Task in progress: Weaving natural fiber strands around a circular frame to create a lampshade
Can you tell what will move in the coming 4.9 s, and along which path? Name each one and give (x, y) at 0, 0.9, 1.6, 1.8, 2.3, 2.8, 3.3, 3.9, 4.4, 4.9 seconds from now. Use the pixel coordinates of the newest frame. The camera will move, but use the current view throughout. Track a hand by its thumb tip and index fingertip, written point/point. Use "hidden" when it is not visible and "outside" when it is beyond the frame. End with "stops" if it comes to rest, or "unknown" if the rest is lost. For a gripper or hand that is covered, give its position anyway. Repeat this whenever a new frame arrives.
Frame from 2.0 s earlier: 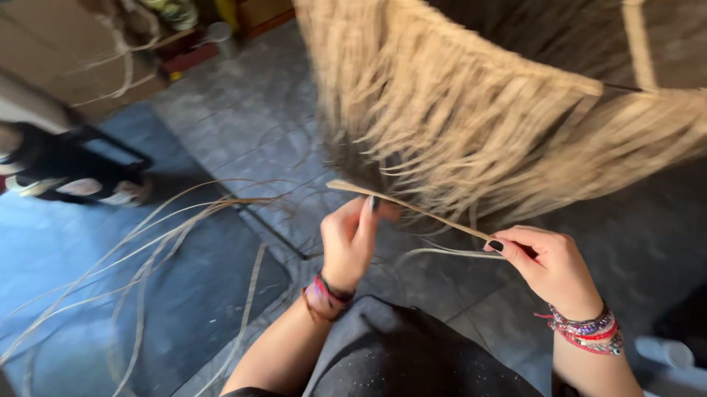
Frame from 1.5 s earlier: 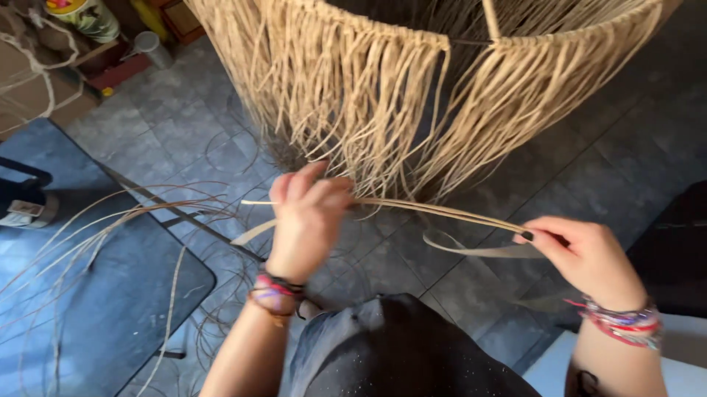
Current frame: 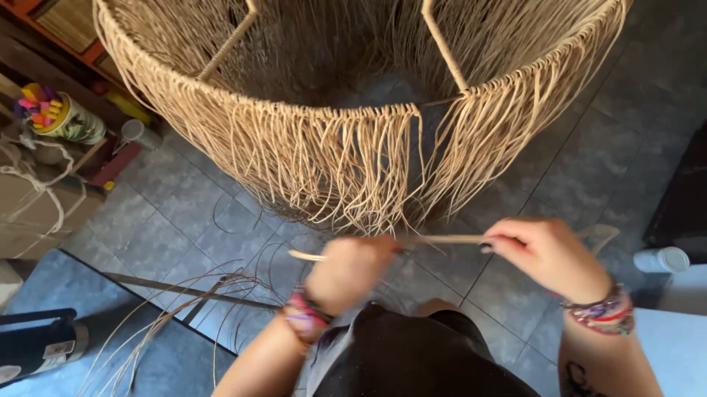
long tan fiber strand: (442, 239) (449, 181) (382, 76) (366, 114) (366, 114) (442, 132) (442, 131) (441, 140) (437, 144) (440, 138)
left hand: (377, 250)/(380, 253) (396, 197)/(402, 192) (452, 162)/(432, 123) (444, 152)/(415, 126) (434, 150)/(433, 152) (444, 139)/(449, 139) (427, 142)/(436, 138) (395, 168)/(365, 189) (404, 131)/(417, 115) (380, 145)/(392, 124)
right hand: (495, 247)/(488, 248) (505, 177)/(506, 177) (434, 67)/(416, 57) (414, 103)/(409, 110) (440, 118)/(417, 94) (463, 170)/(453, 172) (459, 154)/(445, 154) (457, 157)/(442, 164) (438, 163)/(426, 167) (449, 153)/(429, 162)

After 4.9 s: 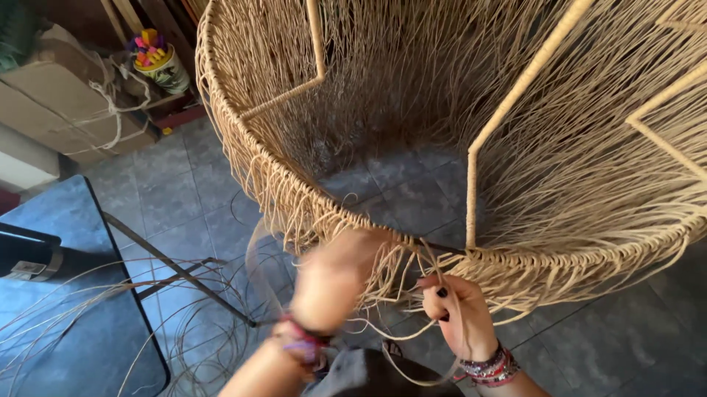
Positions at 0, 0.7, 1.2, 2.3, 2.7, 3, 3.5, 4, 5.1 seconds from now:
long tan fiber strand: (435, 270) (432, 272) (402, 296) (377, 325) (365, 312) (364, 301) hidden hidden hidden
left hand: (369, 252)/(390, 238) (407, 273)/(420, 246) (432, 288)/(437, 257) (373, 254)/(389, 243) (381, 301)/(392, 318) (379, 293)/(390, 302) (327, 334)/(352, 318) outside outside
right hand: (440, 285)/(419, 282) (437, 293)/(415, 285) (443, 293)/(428, 269) (420, 299)/(401, 300) (428, 287)/(434, 268) (430, 251)/(417, 239) (362, 296)/(346, 276) outside (27, 352)/(44, 361)

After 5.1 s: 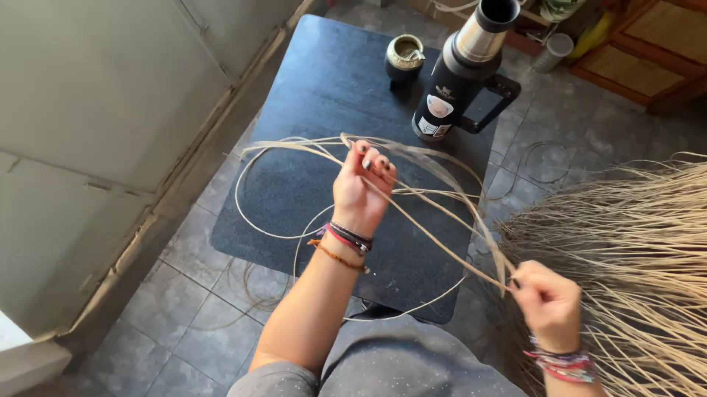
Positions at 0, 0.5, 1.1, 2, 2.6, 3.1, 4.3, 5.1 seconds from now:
long tan fiber strand: (436, 240) (438, 242) (473, 236) (470, 225) (572, 266) outside outside outside
left hand: (359, 143)/(360, 153) (497, 249)/(522, 249) (486, 242)/(485, 200) (517, 271)/(532, 288) (581, 339)/(572, 364) (688, 387)/outside outside outside
right hand: (514, 281)/(520, 303) (481, 256)/(524, 255) (520, 275)/(508, 253) (517, 291)/(503, 270) (614, 361)/(612, 326) outside outside outside

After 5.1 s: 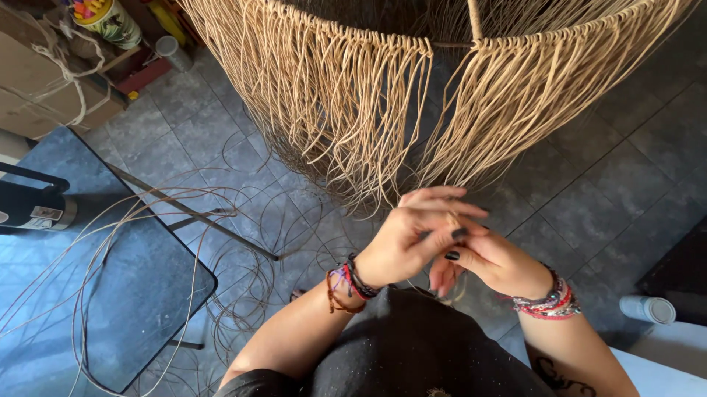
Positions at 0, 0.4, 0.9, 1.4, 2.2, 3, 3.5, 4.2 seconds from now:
long tan fiber strand: (455, 229) (422, 201) (453, 216) (459, 232) (442, 231) (446, 228) (409, 185) outside
left hand: (463, 231)/(470, 241) (336, 157)/(359, 150) (404, 223)/(417, 217) (416, 242)/(424, 243) (436, 261)/(423, 188) (423, 240)/(419, 235) (347, 182)/(339, 182) (441, 119)/(451, 108)
right hand: (444, 252)/(429, 268) (497, 231)/(481, 236) (518, 231)/(496, 231) (494, 237)/(483, 237) (466, 231)/(469, 239) (469, 229)/(460, 229) (471, 208)/(472, 206) outside

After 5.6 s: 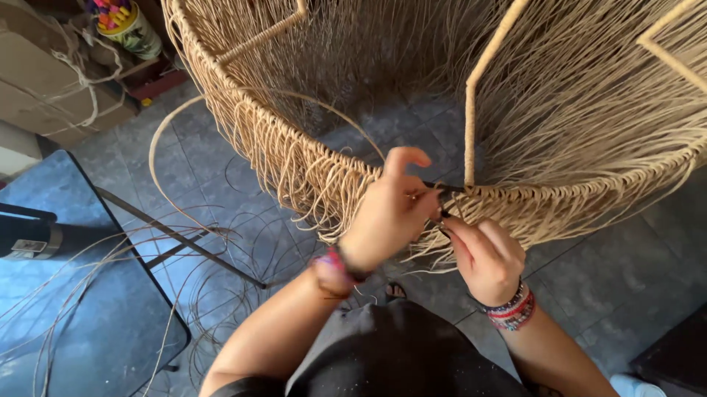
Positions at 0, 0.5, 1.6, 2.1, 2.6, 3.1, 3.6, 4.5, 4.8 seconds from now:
long tan fiber strand: (348, 121) (400, 236) (418, 190) (424, 191) (423, 184) (432, 221) (436, 229) (431, 217) (428, 228)
left hand: (434, 203)/(426, 178) (368, 211)/(356, 219) (369, 230)/(395, 204) (365, 190)/(384, 181) (369, 189)/(388, 179) (295, 210)/(301, 192) (334, 203)/(342, 195) (379, 220)/(401, 197) (328, 229)/(325, 183)
right hand: (456, 224)/(446, 219) (424, 232)/(419, 234) (427, 234)/(416, 232) (430, 237)/(418, 233) (432, 234)/(419, 230) (440, 238)/(431, 225) (431, 237)/(422, 227) (438, 234)/(425, 230) (432, 234)/(417, 224)

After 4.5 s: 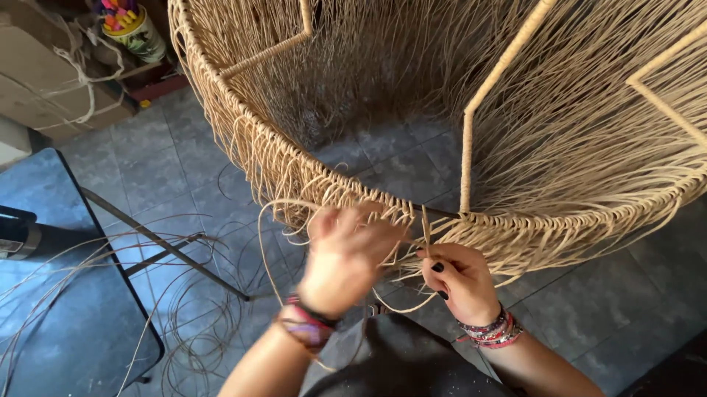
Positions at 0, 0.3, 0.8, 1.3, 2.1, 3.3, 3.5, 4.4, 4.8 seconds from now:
long tan fiber strand: (425, 243) (421, 253) (422, 226) (345, 170) (415, 240) hidden hidden hidden hidden
left hand: (373, 242)/(396, 221) (321, 249)/(321, 202) (427, 197)/(398, 201) (385, 134)/(394, 180) (361, 191)/(397, 220) (369, 299)/(394, 279) (300, 308)/(310, 290) outside outside/(13, 374)
right hand: (432, 260)/(418, 255) (425, 260)/(411, 248) (433, 250)/(428, 239) (425, 249)/(433, 277) (414, 268)/(414, 295) (397, 245)/(391, 216) (320, 319)/(298, 312) (45, 354)/(14, 348) outside

